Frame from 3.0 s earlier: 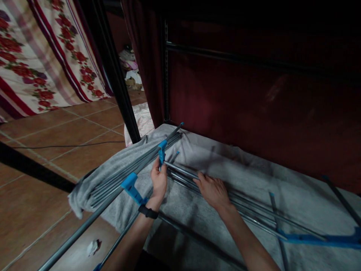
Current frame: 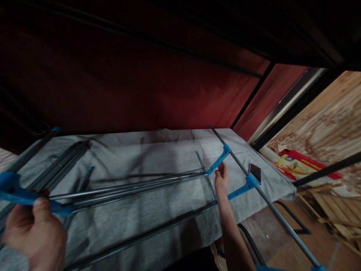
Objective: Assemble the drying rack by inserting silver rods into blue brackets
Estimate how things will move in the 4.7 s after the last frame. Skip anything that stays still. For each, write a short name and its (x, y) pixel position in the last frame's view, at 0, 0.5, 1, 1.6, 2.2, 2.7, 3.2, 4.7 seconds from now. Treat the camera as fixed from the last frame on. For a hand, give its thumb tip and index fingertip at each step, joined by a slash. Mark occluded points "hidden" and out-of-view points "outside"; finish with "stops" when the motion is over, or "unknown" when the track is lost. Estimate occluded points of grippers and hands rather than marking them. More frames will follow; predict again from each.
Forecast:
drying rack frame with blue brackets: (152, 207) (156, 207) (163, 204) (164, 205) (162, 207) (158, 204) hidden (158, 207)
right hand: (216, 171)/(221, 162) (214, 168)/(217, 161) (213, 166)/(214, 161) (213, 164)/(213, 162) (213, 164)/(212, 164) (211, 168)/(211, 166) unknown

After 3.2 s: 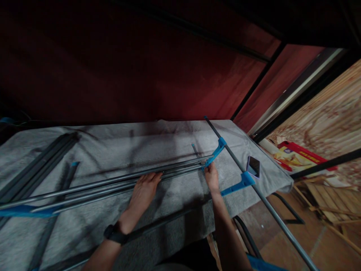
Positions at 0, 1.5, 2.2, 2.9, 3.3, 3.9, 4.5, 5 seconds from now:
drying rack frame with blue brackets: hidden (154, 201) (154, 201) (155, 201) (155, 202) (155, 201) (152, 206) (151, 211)
silver metal rod: (138, 175) (136, 185) stops
left hand: (158, 180)/(162, 174) (156, 181)/(160, 175) (155, 180)/(160, 175) (157, 186)/(164, 178) (158, 188)/(164, 179) (159, 184)/(165, 178) (160, 186)/(166, 179) (114, 212)/(120, 210)

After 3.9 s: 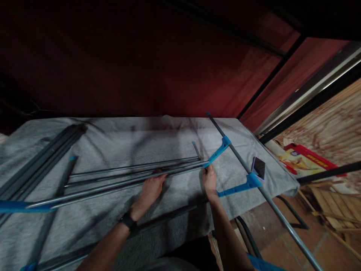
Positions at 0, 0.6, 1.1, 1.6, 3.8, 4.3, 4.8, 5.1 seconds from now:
drying rack frame with blue brackets: (158, 196) (154, 200) (153, 205) (140, 215) hidden (143, 211) stops
silver metal rod: hidden hidden hidden hidden (122, 200) (126, 188) (123, 188) (125, 182)
left hand: (162, 180)/(168, 174) (163, 181)/(169, 174) (118, 203)/(124, 202) (57, 209)/(25, 209) unknown

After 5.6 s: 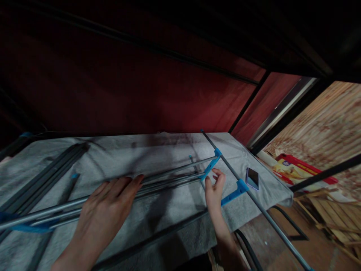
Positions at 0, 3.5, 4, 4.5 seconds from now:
drying rack frame with blue brackets: (149, 215) (144, 216) (148, 216) (144, 221)
silver metal rod: (135, 181) (150, 174) stops
left hand: (128, 192)/(142, 179) outside outside outside

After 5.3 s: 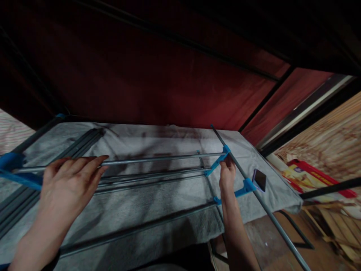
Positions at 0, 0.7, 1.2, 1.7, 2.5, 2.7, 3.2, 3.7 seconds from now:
drying rack frame with blue brackets: (158, 202) (152, 207) stops
silver metal rod: (152, 178) (152, 178) hidden hidden (141, 176) (140, 182) (145, 179) (146, 179)
left hand: (104, 171)/(105, 157) (136, 191)/(145, 182) (123, 196)/(131, 189) (104, 200)/(113, 193) (92, 191)/(89, 188) (70, 201)/(69, 192) (82, 200)/(81, 191) (86, 198)/(84, 189)
right hand: (222, 162)/(221, 156) (200, 177)/(197, 174) unknown

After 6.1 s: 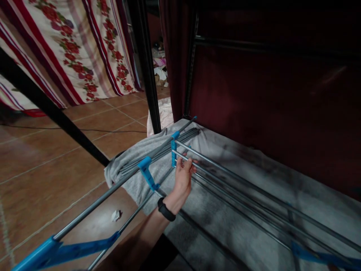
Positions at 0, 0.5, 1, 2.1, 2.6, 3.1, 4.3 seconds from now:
drying rack frame with blue brackets: (209, 218) (209, 218) (209, 218) (205, 216) (207, 212) (207, 210) (208, 209)
silver metal rod: (234, 193) (233, 193) (228, 191) (225, 186) stops
left hand: (193, 158)/(188, 155) (181, 153)/(184, 153) (181, 153)/(179, 157) (169, 140)/(176, 150) (169, 140)/(173, 148) (171, 138)/(175, 147) (167, 137)/(172, 146)

